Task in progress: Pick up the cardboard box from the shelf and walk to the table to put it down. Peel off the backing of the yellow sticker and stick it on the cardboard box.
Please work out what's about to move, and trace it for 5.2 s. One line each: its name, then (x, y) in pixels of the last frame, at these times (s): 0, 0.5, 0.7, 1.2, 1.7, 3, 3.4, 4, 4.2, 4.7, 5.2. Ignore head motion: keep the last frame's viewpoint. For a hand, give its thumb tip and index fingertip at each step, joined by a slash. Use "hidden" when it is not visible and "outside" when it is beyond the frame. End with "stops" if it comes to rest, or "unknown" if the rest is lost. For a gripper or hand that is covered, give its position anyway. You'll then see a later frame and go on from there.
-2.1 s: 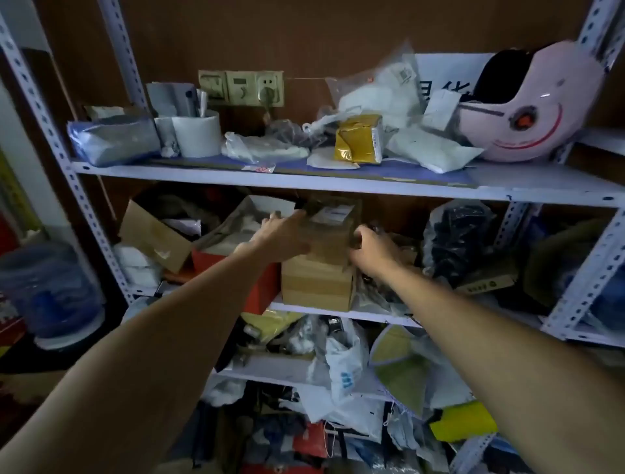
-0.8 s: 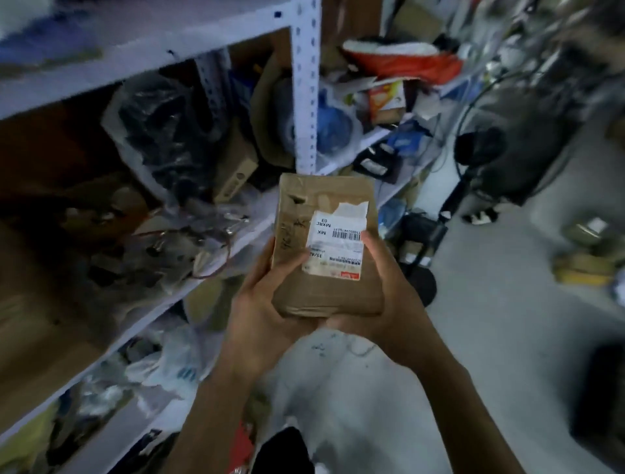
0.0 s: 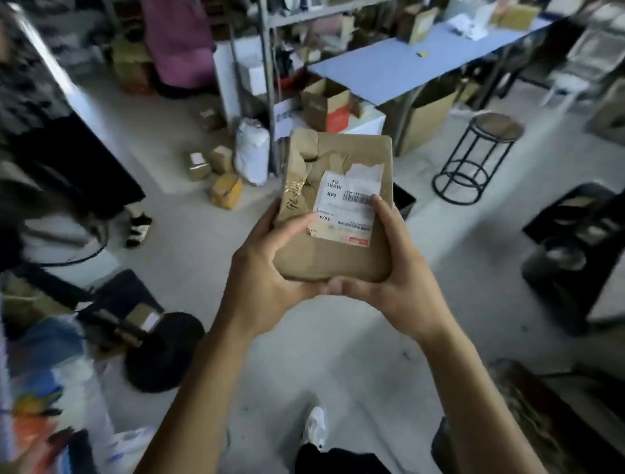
small taped cardboard box with shipping label: (337, 207) (472, 98) (497, 63) (565, 35) (540, 7) outside outside (426, 35) (426, 44) (431, 48) (427, 51)
left hand: (343, 284)/(320, 212) (458, 148)/(455, 105) (482, 110)/(481, 74) (555, 63)/(549, 42) (538, 32)/(528, 14) (444, 3)/outside (439, 1)/outside (439, 42)/(424, 39) (434, 55)/(423, 47) (432, 48)/(428, 46) (423, 49)/(424, 45)
right hand: (329, 286)/(372, 195) (454, 138)/(497, 100) (481, 95)/(520, 71) (548, 63)/(579, 41) (537, 27)/(551, 8) outside (438, 0)/outside (438, 41)/(425, 33) (438, 47)/(425, 40) stops

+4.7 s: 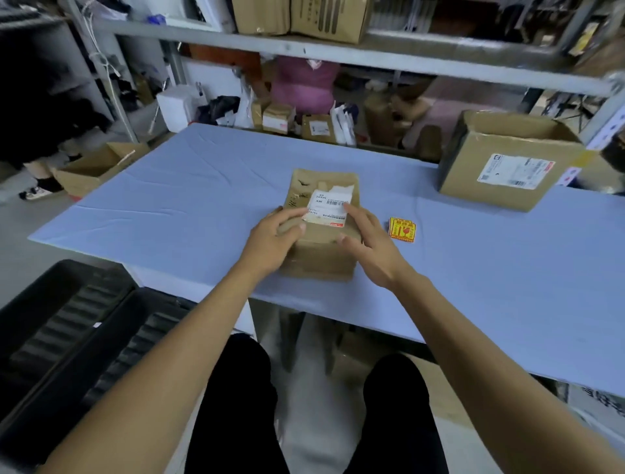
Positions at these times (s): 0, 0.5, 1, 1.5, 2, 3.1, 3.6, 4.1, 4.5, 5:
small taped cardboard box with shipping label: (322, 223) (316, 224) (318, 210) (304, 200) stops
yellow and red fragile sticker: (402, 230) (402, 230) (402, 230) (402, 230) (402, 230) (400, 229) (402, 232) (332, 252) (319, 253) (317, 250)
left hand: (305, 225)/(312, 211) (283, 209)/(301, 202) (303, 229)/(292, 192) (284, 215)/(279, 183) (365, 244)/(359, 219) (399, 238)/(406, 221) (400, 230)/(395, 215) (322, 242)/(324, 239) (311, 242)/(309, 238) (328, 245)/(323, 234)
right hand: (339, 235)/(342, 205) (343, 234)/(343, 197) (340, 233)/(351, 195) (324, 222)/(342, 187) (388, 243)/(394, 225) (407, 232)/(409, 230) (416, 235)/(414, 239) (339, 242)/(337, 247) (332, 243)/(328, 248) (331, 245)/(327, 249)

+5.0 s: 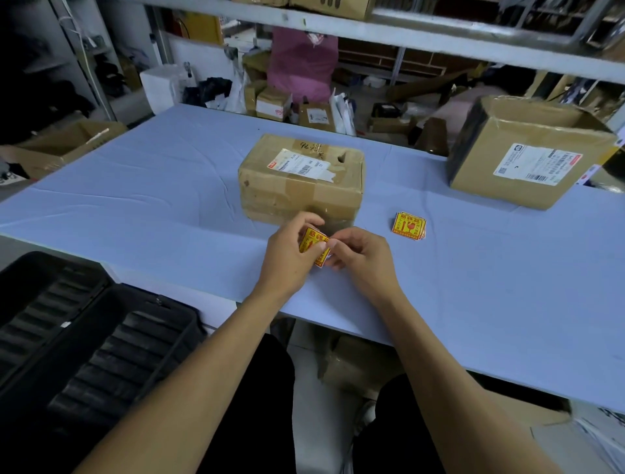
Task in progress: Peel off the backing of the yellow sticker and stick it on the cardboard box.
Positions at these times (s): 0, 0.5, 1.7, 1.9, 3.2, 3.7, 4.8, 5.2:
left hand: (329, 240)/(324, 227) (323, 241)/(322, 244) (320, 244)/(321, 243) (314, 244)/(316, 240) (323, 245)/(321, 245) (323, 242)/(322, 244) (318, 241)/(325, 243) (318, 248)/(324, 244)
right hand: (332, 240)/(327, 245) (333, 242)/(325, 248) (330, 247)/(320, 244) (329, 247)/(318, 249) (332, 247)/(321, 251) (331, 247)/(322, 251) (323, 250)/(321, 251) (328, 246)/(323, 252)

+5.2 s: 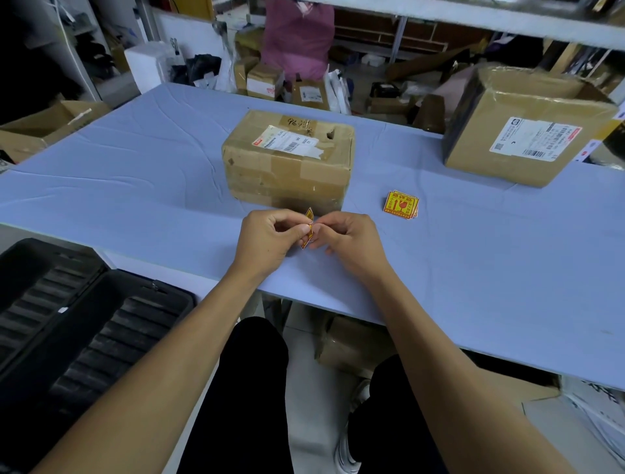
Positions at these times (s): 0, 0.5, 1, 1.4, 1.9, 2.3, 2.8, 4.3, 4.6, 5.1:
yellow and red fragile sticker: (309, 228) (306, 232) (305, 232) (307, 231) (307, 231) (307, 231) (309, 233) (301, 237) (301, 237) (307, 243)
right hand: (316, 225)/(309, 231) (318, 226)/(309, 231) (316, 228)/(307, 233) (315, 226)/(308, 232) (318, 227)/(310, 233) (318, 226)/(312, 232) (323, 219)/(319, 221) (323, 227)/(314, 232) stops

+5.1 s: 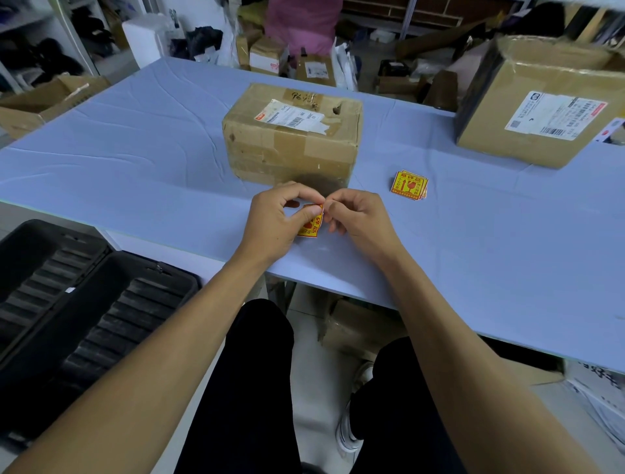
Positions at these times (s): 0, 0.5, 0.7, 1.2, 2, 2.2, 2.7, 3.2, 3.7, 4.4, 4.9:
yellow and red fragile sticker: (311, 223) (313, 224) (317, 222) (315, 227) (329, 230) (330, 229) (329, 232) (359, 237) (356, 241) (326, 197) (329, 170)
left hand: (316, 207)/(322, 201) (312, 204)/(315, 205) (309, 199)/(312, 202) (310, 205)/(301, 194) (313, 216)/(321, 200) (314, 219)/(320, 205) (314, 216)/(315, 216) (318, 217)/(321, 215) (346, 227)/(345, 223) (313, 190)/(313, 188) (318, 159)/(316, 161)
right hand: (330, 205)/(322, 212) (329, 205)/(322, 214) (330, 197)/(320, 210) (319, 210)/(312, 202) (318, 209)/(316, 208) (319, 213)/(317, 212) (333, 216)/(331, 221) (365, 218)/(357, 219) (361, 220)/(350, 221) (339, 196)/(340, 207) (341, 169)/(343, 181)

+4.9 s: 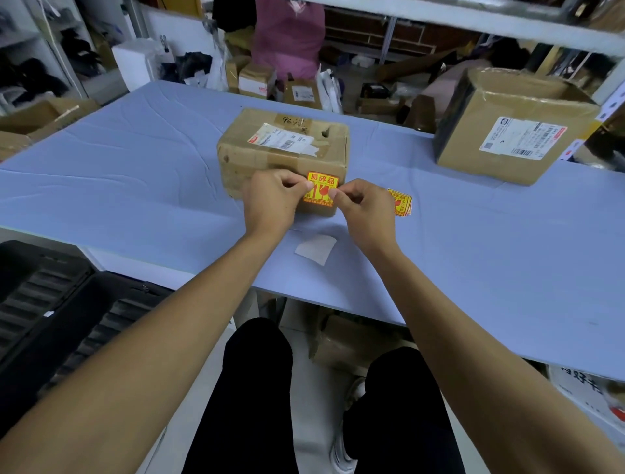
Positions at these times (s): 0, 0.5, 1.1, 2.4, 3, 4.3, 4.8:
left hand: (309, 179)/(308, 181) (317, 177)/(312, 180) (317, 177)/(311, 181) (326, 185)/(309, 150) (326, 171)/(313, 146) (330, 191)/(307, 151) (300, 199)/(304, 151)
right hand: (332, 189)/(333, 199) (337, 187)/(340, 198) (332, 183)/(344, 198) (327, 184)/(341, 158) (331, 173)/(339, 162) (336, 172)/(342, 163) (328, 205)/(342, 162)

